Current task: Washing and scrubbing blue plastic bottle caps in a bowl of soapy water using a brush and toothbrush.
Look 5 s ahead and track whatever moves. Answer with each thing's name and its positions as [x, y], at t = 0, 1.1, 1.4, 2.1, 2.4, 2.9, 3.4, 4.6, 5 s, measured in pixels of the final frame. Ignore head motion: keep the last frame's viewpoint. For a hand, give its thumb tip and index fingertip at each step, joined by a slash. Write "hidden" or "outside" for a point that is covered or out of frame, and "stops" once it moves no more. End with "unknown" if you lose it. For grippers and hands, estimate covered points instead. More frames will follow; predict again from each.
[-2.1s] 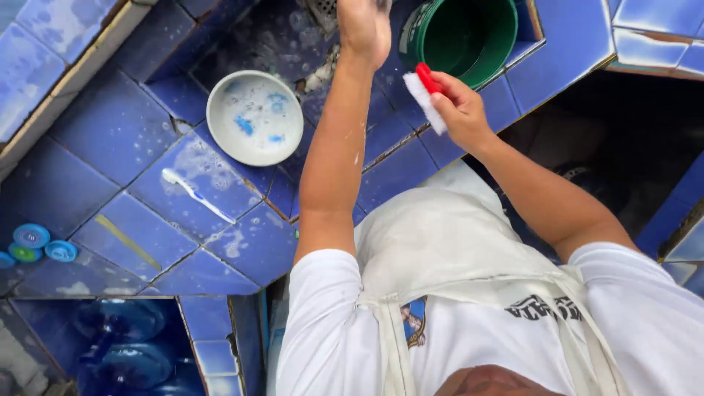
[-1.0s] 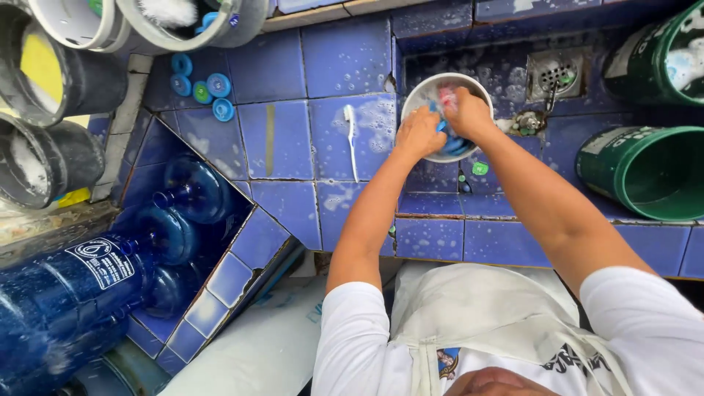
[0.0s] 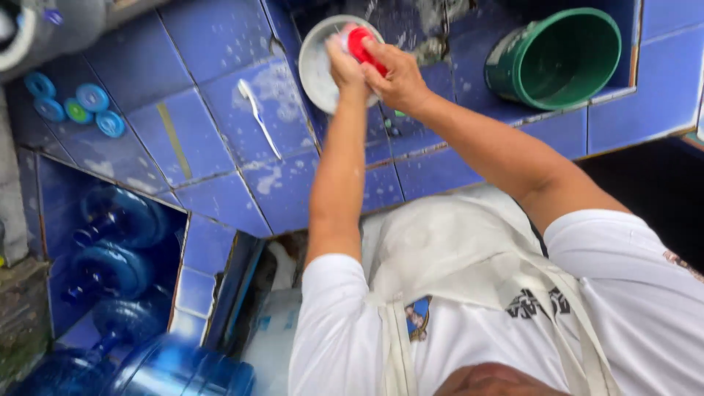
red scrub brush with white bristles: [361, 46] [601, 83] [567, 64] [394, 66] [348, 65] [357, 67] [369, 38] [377, 65] [360, 51]
left hand: [341, 41]/[356, 35] [364, 22]/[356, 16] [348, 67]/[344, 56] [300, 59]/[317, 50] [293, 65]/[311, 53] [335, 57]/[356, 50] [356, 37]/[371, 37] [333, 64]/[333, 52] [317, 53]/[310, 55]
right hand: [371, 66]/[369, 50] [610, 84]/[622, 58] [570, 74]/[585, 48] [407, 77]/[401, 59] [352, 69]/[358, 66] [358, 80]/[354, 60] [391, 42]/[387, 35] [380, 81]/[380, 64] [365, 59]/[357, 46]

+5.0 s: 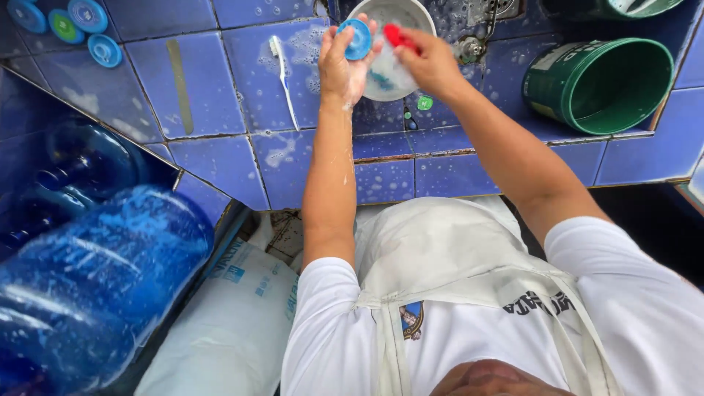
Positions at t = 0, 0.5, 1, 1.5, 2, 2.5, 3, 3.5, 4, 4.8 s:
red scrub brush with white bristles: [396, 37] [378, 35] [447, 67] [509, 96] [508, 98] [374, 32] [404, 16] [412, 7] [430, 22] [518, 76]
blue bottle cap with green label: [354, 40] [379, 38] [403, 37] [521, 1] hidden hidden hidden hidden hidden hidden
left hand: [351, 30]/[341, 30] [362, 18]/[377, 16] [382, 8]/[389, 13] outside [371, 57]/[362, 33] [341, 42]/[336, 41] [368, 23]/[386, 19] [388, 11]/[402, 8] [406, 14]/[407, 11] [377, 38]/[362, 26]

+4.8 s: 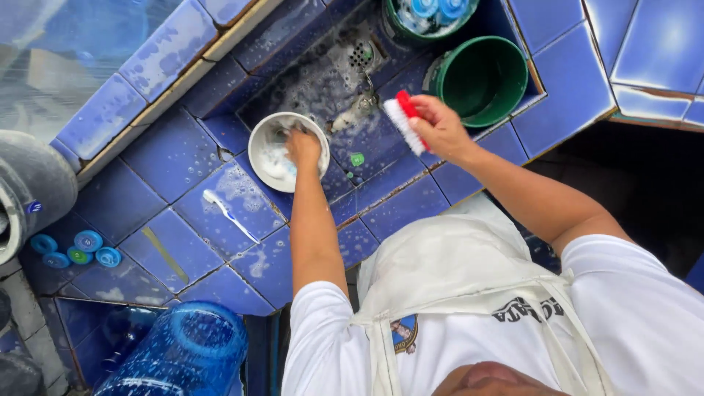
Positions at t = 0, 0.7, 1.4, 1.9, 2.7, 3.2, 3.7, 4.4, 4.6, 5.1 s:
red scrub brush with white bristles: [407, 120] [302, 139] [283, 136] [296, 128] [446, 113] [291, 124] [286, 140] [291, 115] [295, 130] [303, 133]
blue plastic bottle cap: hidden [261, 157] [278, 135] hidden hidden hidden hidden hidden hidden hidden
blue plastic bottle cap: hidden hidden hidden hidden hidden [274, 157] [269, 130] [265, 159] [262, 167] hidden
left hand: [308, 130]/[293, 126] [241, 154]/[246, 145] [270, 134]/[285, 119] [284, 127]/[296, 113] [306, 133]/[300, 132] [272, 152]/[267, 151] [258, 127]/[275, 114] [244, 155]/[250, 150] [247, 164]/[258, 151] [278, 129]/[292, 118]
right hand: [410, 120]/[409, 96] [303, 138]/[306, 135] [295, 150]/[288, 133] [307, 145]/[296, 128] [450, 119]/[459, 89] [297, 140]/[297, 139] [289, 161]/[279, 137] [301, 131]/[303, 130] [304, 138]/[295, 130] [310, 146]/[302, 127]

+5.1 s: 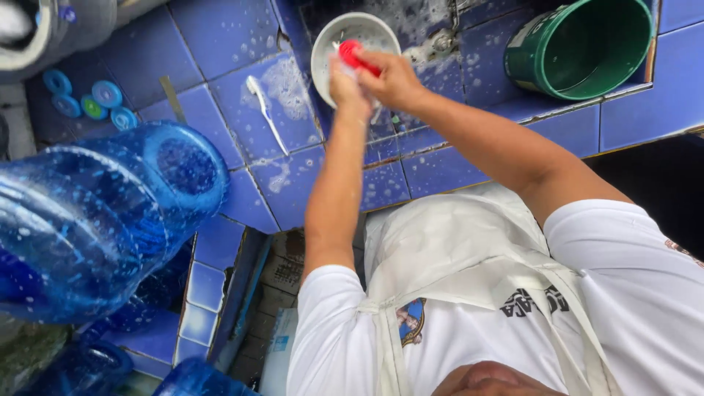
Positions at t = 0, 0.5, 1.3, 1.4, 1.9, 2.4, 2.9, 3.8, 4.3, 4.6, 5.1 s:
red scrub brush with white bristles: [354, 56] [538, 90] [346, 51] [353, 64] [341, 15] outside [480, 29] [361, 55] [360, 68] [364, 13] [365, 27]
blue bottle cap with green label: hidden hidden [320, 79] [319, 84] [344, 56] [370, 27] outside hidden hidden hidden hidden
blue plastic bottle cap: hidden hidden hidden hidden hidden hidden hidden [329, 52] [306, 65] [299, 50] [316, 52]
right hand: [357, 74]/[355, 50] [547, 89]/[547, 67] [349, 69]/[356, 60] [351, 77]/[350, 68] [344, 44]/[342, 19] [400, 10]/outside [480, 40]/[490, 13] [363, 70]/[363, 56] [362, 67]/[363, 61] [372, 34]/outside [363, 29]/[359, 3]

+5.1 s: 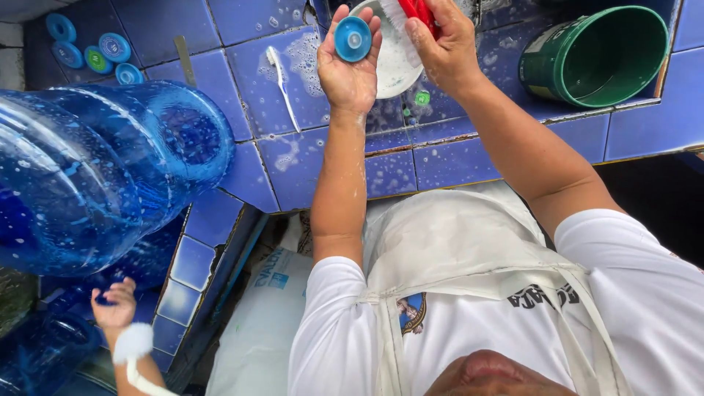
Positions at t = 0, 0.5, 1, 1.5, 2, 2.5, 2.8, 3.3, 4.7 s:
red scrub brush with white bristles: [411, 20] [387, 35] [387, 35] hidden hidden hidden hidden hidden [374, 51]
white and blue toothbrush: [284, 89] [284, 89] [297, 77] [330, 75] [372, 74] [408, 93] [415, 101] [408, 99] [267, 57]
blue plastic bottle cap: [352, 40] [380, 66] [360, 77] [339, 88] [363, 81] [371, 79] [378, 82] [389, 87] [298, 110]
left hand: [330, 36]/[348, 11] [362, 43]/[385, 40] [307, 104]/[302, 98] [321, 71]/[341, 65] [347, 57]/[374, 67] [357, 59]/[381, 54] [406, 75]/[416, 112] [375, 75]/[390, 71] [281, 103]/[288, 103]
right hand: [412, 21]/outside [382, 63]/[379, 40] [358, 95]/[355, 79] [390, 52]/[394, 48] [381, 81]/[391, 90] [413, 94]/[416, 111] [415, 98]/[424, 97] [413, 98]/[417, 100] [392, 61]/[382, 37]

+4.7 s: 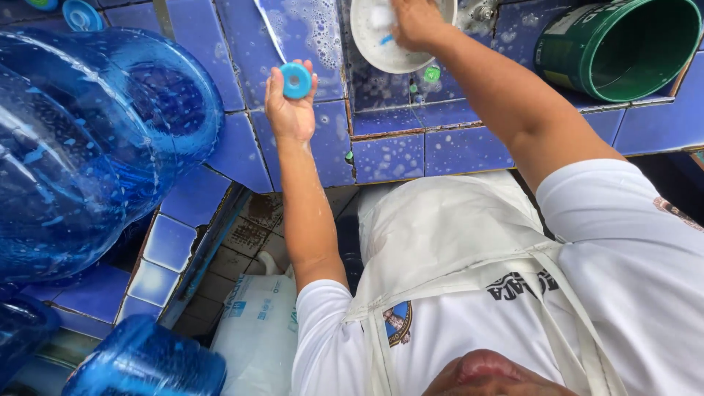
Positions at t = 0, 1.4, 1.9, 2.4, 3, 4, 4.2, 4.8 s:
red scrub brush with white bristles: [382, 17] outside outside outside [566, 19] [413, 6] [396, 8] [399, 9]
blue plastic bottle cap: [294, 80] outside [471, 1] hidden hidden hidden hidden hidden
blue plastic bottle cap: hidden hidden hidden hidden [383, 18] [335, 40] [347, 36] hidden
left hand: [275, 71]/[282, 70] outside outside outside [392, 25]/[379, 17] [317, 25]/[333, 10] [331, 21]/[345, 10] outside
right hand: [400, 30]/outside outside outside unknown

